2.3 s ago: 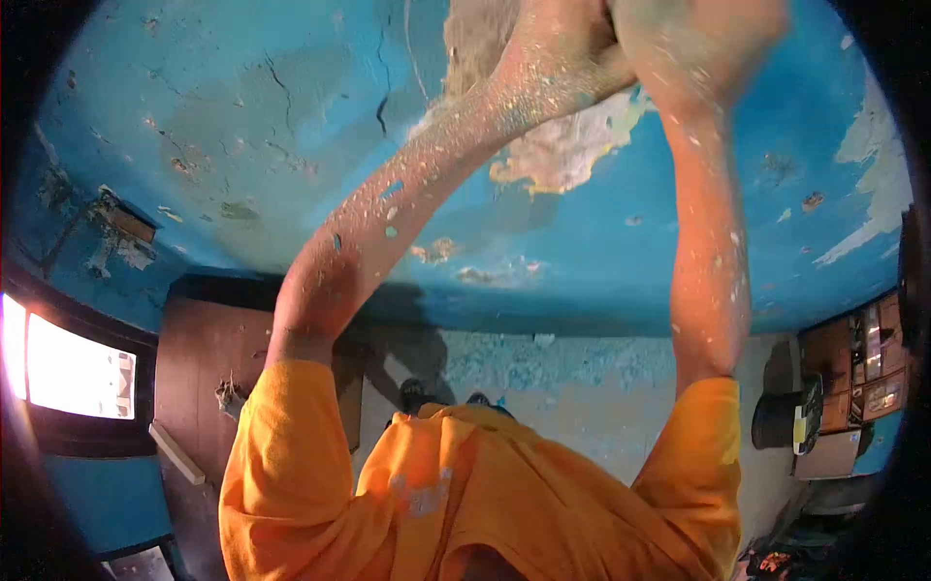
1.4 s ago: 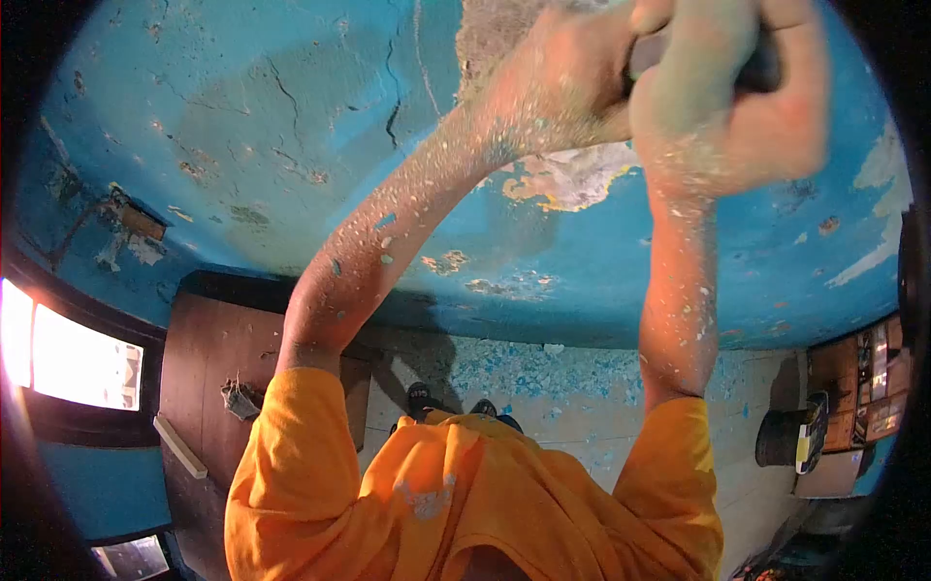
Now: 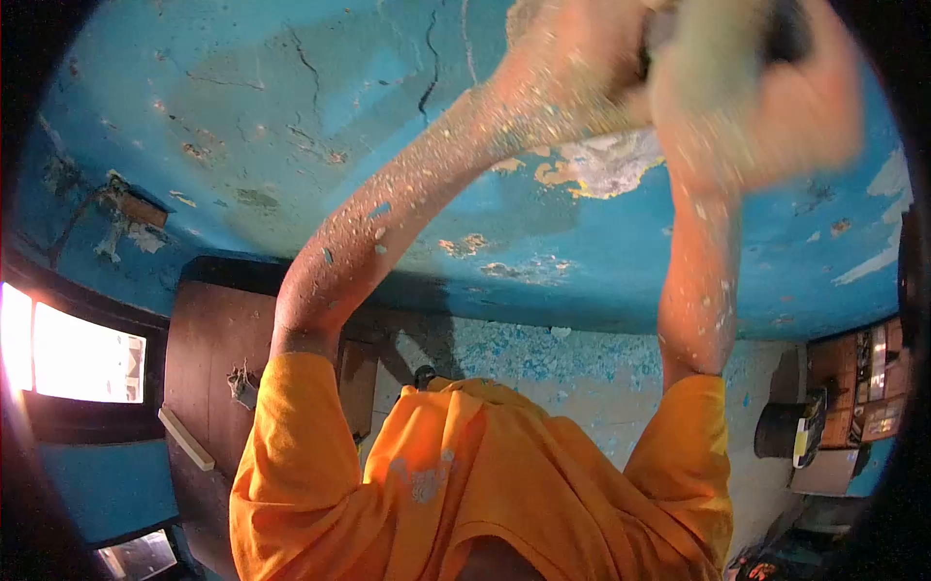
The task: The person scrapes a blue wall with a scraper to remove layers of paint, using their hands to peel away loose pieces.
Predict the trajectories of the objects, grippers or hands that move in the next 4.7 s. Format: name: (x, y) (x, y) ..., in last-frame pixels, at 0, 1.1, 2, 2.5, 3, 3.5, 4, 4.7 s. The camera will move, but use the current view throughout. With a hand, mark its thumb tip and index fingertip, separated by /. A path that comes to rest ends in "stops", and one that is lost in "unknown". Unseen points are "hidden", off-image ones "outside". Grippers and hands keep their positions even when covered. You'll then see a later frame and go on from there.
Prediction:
metal paint scraper with dark handle: (655, 35) (671, 138) (628, 149) (671, 176) (749, 256) (731, 202) (654, 94) (610, 131)
left hand: (663, 96)/(650, 24) (687, 171)/(693, 118) (661, 172)/(661, 133) (707, 191)/(714, 145) (747, 247)/(747, 203) (726, 210)/(723, 157) (686, 121)/(693, 60) (625, 166)/(636, 109)

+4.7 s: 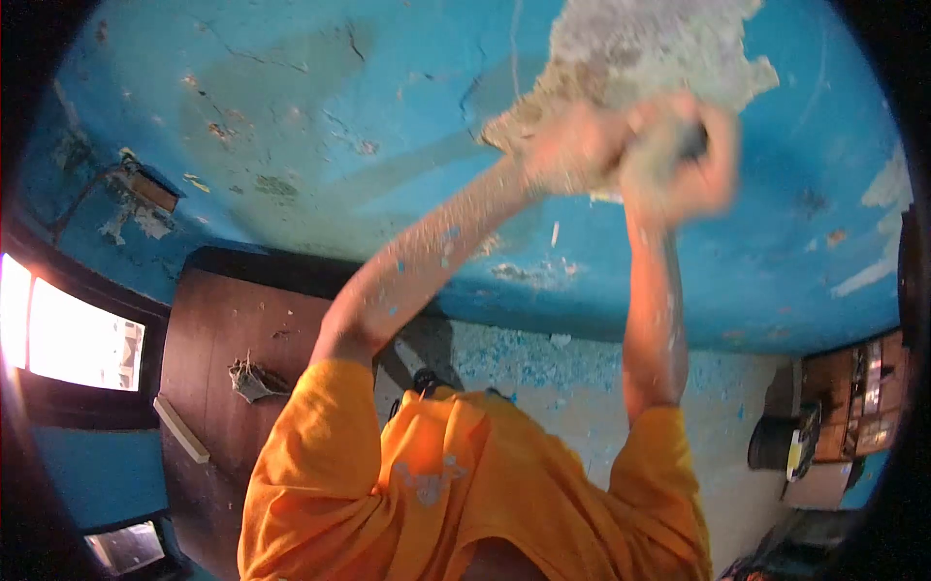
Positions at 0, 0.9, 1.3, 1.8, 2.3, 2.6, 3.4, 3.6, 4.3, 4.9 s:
metal paint scraper with dark handle: (640, 134) (600, 146) (584, 146) (564, 197) (552, 200) (531, 205) (581, 183) (569, 163) (583, 185) (570, 204)
left hand: (647, 168)/(659, 117) (601, 175)/(606, 116) (578, 167)/(583, 128) (582, 219)/(576, 194) (567, 227)/(565, 198) (546, 217)/(553, 199) (596, 226)/(594, 205) (601, 194)/(603, 164) (633, 221)/(623, 195) (595, 225)/(593, 203)
right hand: (674, 94)/(680, 98) (587, 95)/(605, 111) (558, 111)/(564, 127) (613, 183)/(613, 191) (586, 193)/(595, 203) (555, 178)/(573, 180) (624, 175)/(613, 187) (608, 152)/(608, 162) (614, 204)/(624, 200) (602, 211)/(609, 215)

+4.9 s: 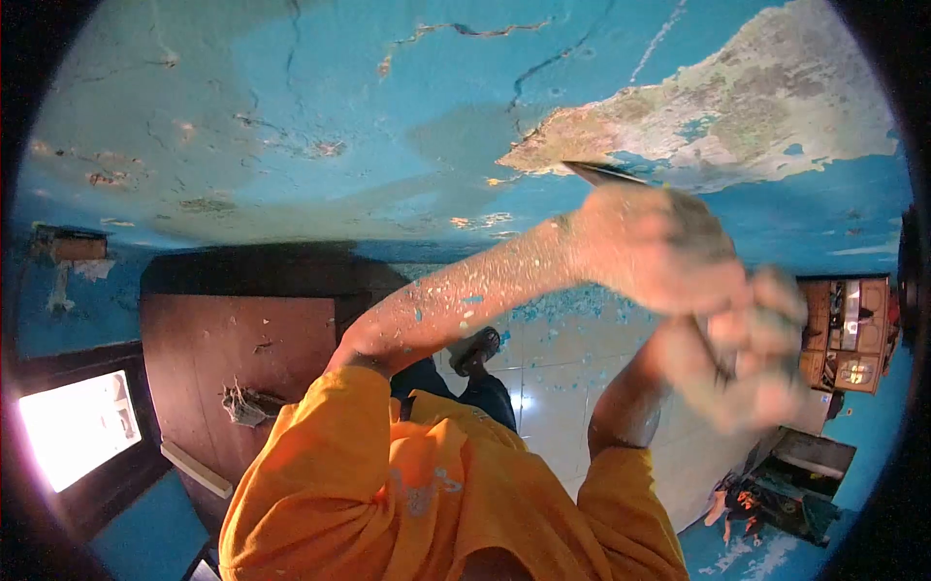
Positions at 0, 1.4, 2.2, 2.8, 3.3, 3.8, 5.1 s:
metal paint scraper with dark handle: (655, 240) (629, 214) (677, 154) (739, 80) (823, 51) (831, 98) hidden
left hand: (684, 272)/(687, 245) (634, 243)/(597, 208) (718, 91)/(692, 169) (777, 74)/(742, 150) unknown
right hand: (704, 269)/(709, 272) (598, 289)/(629, 245) (604, 259)/(634, 210) (650, 239)/(669, 186) (757, 213)/(784, 131) (788, 233)/(809, 145) unknown

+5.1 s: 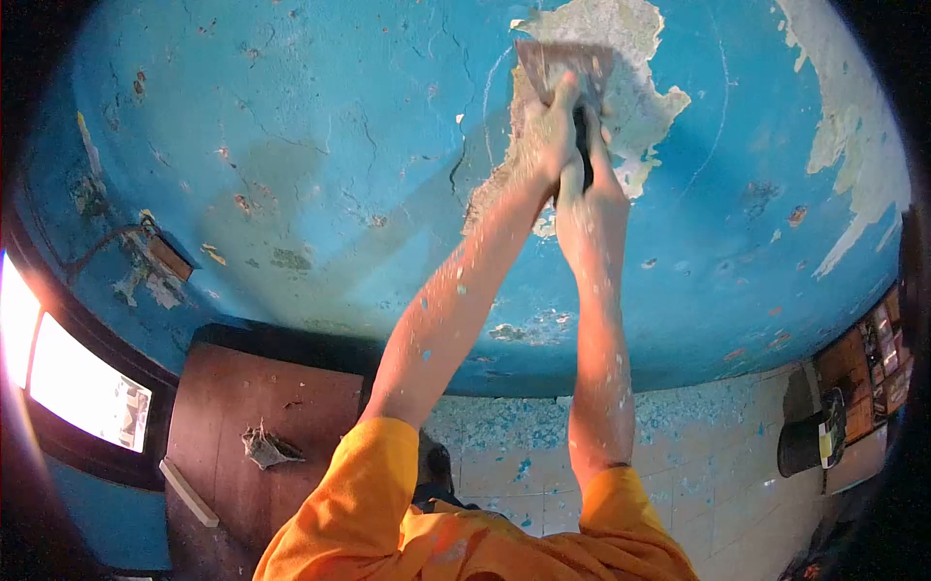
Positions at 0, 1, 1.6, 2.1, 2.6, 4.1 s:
metal paint scraper with dark handle: (572, 90) (534, 23) outside hidden hidden (588, 8)
left hand: (566, 59)/(597, 81) outside/(528, 21) outside outside outside outside/(585, 3)
right hand: (580, 137)/(592, 98) (542, 58)/(556, 21) outside outside outside (571, 30)/outside

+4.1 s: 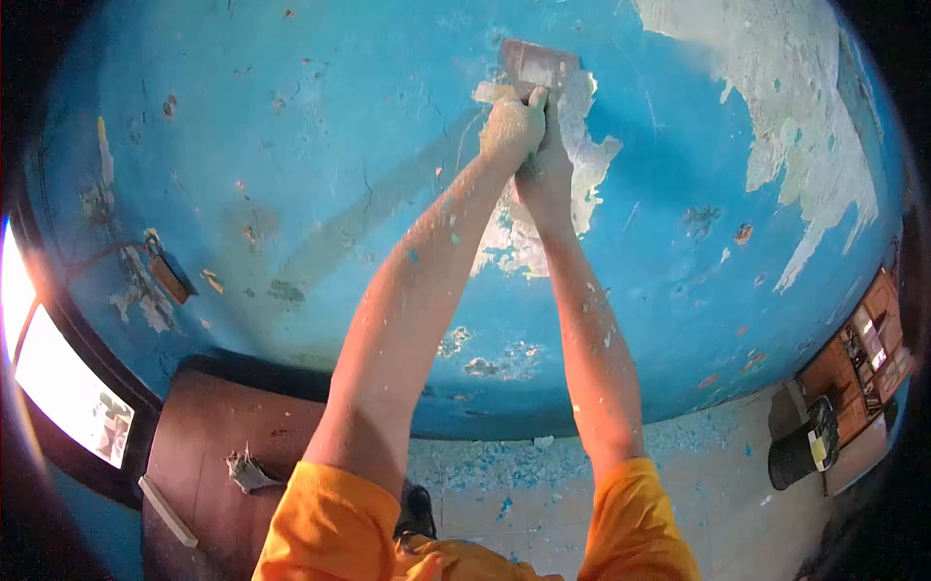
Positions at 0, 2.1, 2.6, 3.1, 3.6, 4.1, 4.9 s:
metal paint scraper with dark handle: (535, 81) hidden hidden hidden (539, 218) (533, 210) (555, 187)

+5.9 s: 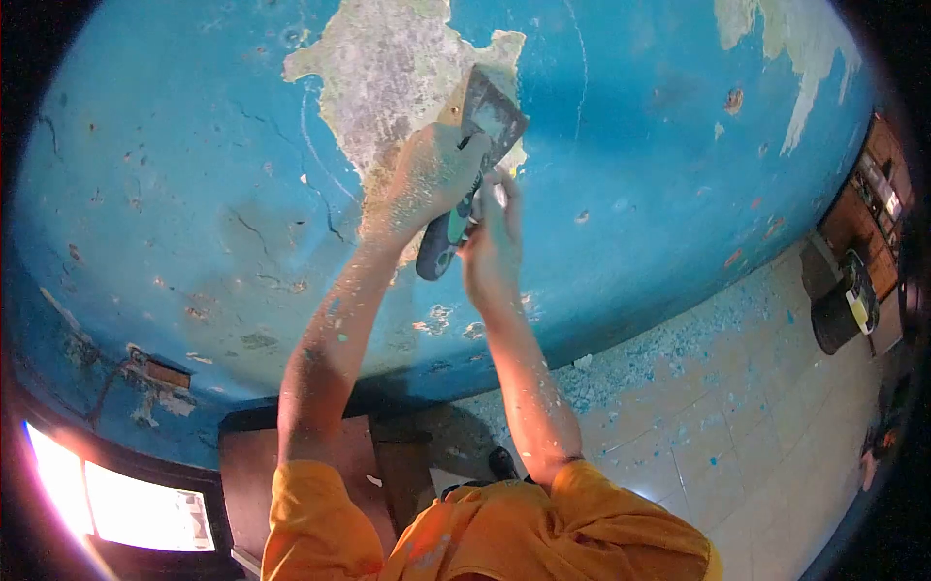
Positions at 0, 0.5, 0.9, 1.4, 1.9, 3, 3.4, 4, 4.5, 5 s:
metal paint scraper with dark handle: (477, 153) (476, 151) (495, 116) (509, 167) (521, 158) (524, 179) (524, 167) (520, 166) (505, 148) (510, 184)
left hand: (486, 136)/(468, 162) (487, 117)/(471, 118) (503, 92)/(483, 118) (497, 119)/(509, 146) (508, 136)/(509, 153) (511, 147)/(519, 154) (522, 129)/(538, 149) (523, 132)/(539, 151) (514, 128)/(530, 147) (511, 145)/(524, 162)
right hand: (491, 182)/(485, 169) (483, 175)/(450, 186) (508, 139)/(472, 165) (523, 182)/(502, 194) (536, 177)/(517, 192) (552, 222)/(535, 210) (553, 203)/(533, 203) (554, 208)/(532, 212) (538, 202)/(518, 208) (537, 217)/(516, 223)

